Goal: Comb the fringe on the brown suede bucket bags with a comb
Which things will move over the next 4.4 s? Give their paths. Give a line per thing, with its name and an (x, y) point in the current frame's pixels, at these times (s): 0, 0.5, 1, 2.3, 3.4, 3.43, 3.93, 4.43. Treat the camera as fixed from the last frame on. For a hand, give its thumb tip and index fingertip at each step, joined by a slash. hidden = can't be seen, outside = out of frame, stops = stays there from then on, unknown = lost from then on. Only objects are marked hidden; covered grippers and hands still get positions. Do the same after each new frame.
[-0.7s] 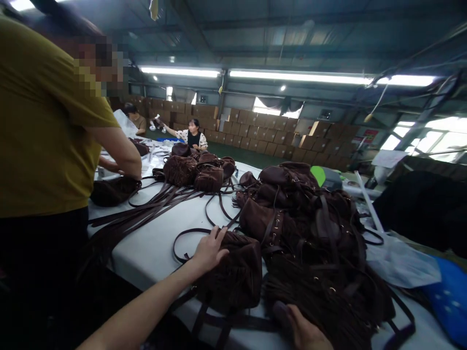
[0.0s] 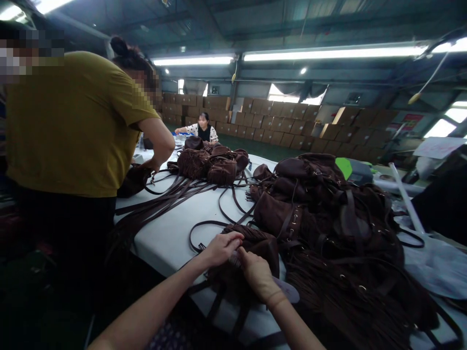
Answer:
pale lilac comb: (261, 276) (246, 298) (249, 301) (251, 287) (232, 281) (233, 281) (235, 292) (215, 321)
left hand: (238, 248)/(245, 246) (239, 259)/(242, 259) (233, 291)/(244, 278) (209, 276)/(219, 274) (222, 239)/(230, 240) (222, 239)/(230, 240) (225, 269)/(231, 243) (243, 272)/(239, 281)
right hand: (244, 260)/(239, 256) (240, 285)/(236, 288) (246, 288)/(244, 298) (251, 274)/(250, 280) (231, 269)/(230, 276) (231, 270)/(230, 277) (235, 276)/(234, 284) (221, 315)/(220, 324)

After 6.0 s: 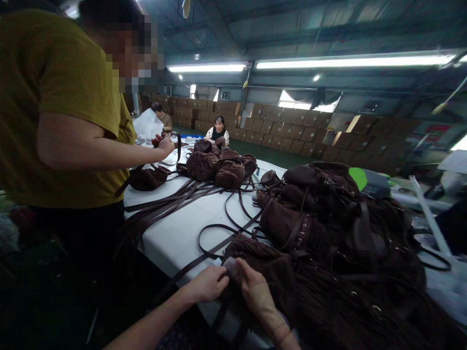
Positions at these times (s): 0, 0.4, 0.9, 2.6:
pale lilac comb: (236, 273) (231, 297) hidden (305, 330)
brown suede fringed bucket bag: (259, 279) (250, 289) (253, 285) (248, 290)
left hand: (227, 278)/(227, 285) (220, 289)/(223, 270) (234, 263)/(235, 270) (250, 262)/(255, 260)
right hand: (242, 271)/(236, 261) (228, 301)/(221, 285) unknown

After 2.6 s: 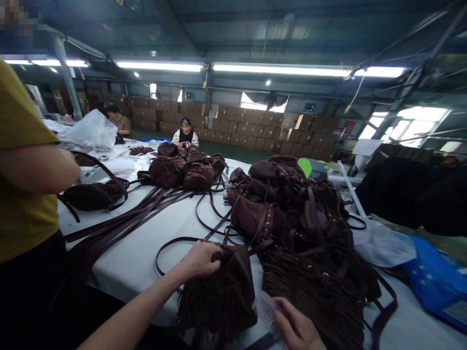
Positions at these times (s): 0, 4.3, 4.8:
brown suede fringed bucket bag: (220, 290) (190, 245) (199, 264)
left hand: (219, 261)/(225, 257) (223, 220)/(218, 215) (211, 239)/(214, 231)

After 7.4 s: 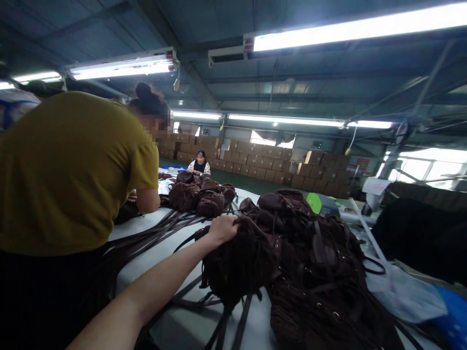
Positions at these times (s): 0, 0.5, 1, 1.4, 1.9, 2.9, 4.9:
pale lilac comb: hidden (280, 269) (296, 295) (265, 303) (265, 310) (267, 323) (283, 287)
brown suede fringed bucket bag: (239, 259) (245, 285) (230, 251) (240, 258) (238, 254) (246, 274) (256, 262)
left hand: (242, 226)/(238, 226) (263, 245)/(257, 243) (253, 235)/(245, 227) (258, 229)/(252, 226) (261, 232)/(250, 227) (264, 257)/(259, 236) (253, 244)/(255, 251)

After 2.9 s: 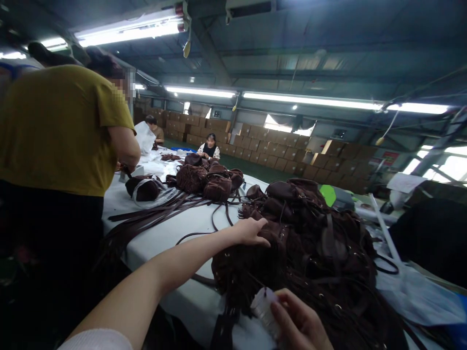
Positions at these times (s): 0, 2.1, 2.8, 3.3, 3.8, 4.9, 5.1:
pale lilac comb: (269, 313) (289, 280) (306, 281) (287, 313) hidden (251, 297) (250, 308)
brown suede fringed bucket bag: (250, 261) (261, 251) (260, 276) (257, 277) (252, 247) (243, 289) (242, 283)
left hand: (270, 246)/(266, 224) (259, 233)/(261, 240) (270, 241)/(266, 250) (269, 242)/(267, 255) (246, 220)/(244, 221) (251, 269)/(249, 275) (242, 250)/(243, 256)
right hand: (270, 305)/(267, 318) (277, 265)/(274, 263) (273, 266)/(274, 274) (264, 293)/(270, 305) unknown

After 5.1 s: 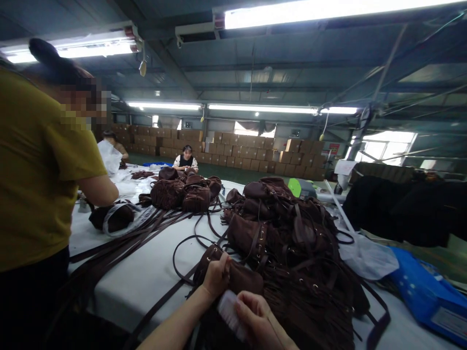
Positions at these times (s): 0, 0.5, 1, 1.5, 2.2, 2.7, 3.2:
pale lilac comb: (233, 313) (267, 325) (262, 271) (247, 302) (246, 305) (244, 307) (260, 319)
brown suede fringed bucket bag: (228, 290) (228, 285) (231, 285) (232, 290) (233, 284) (234, 296) (236, 311)
left hand: (224, 256)/(226, 262) (215, 282)/(216, 266) (223, 260)/(218, 260) (211, 269)/(212, 271) unknown
right hand: (229, 316)/(231, 331) (251, 304)/(251, 316) (241, 254)/(242, 259) (225, 292)/(226, 296) unknown

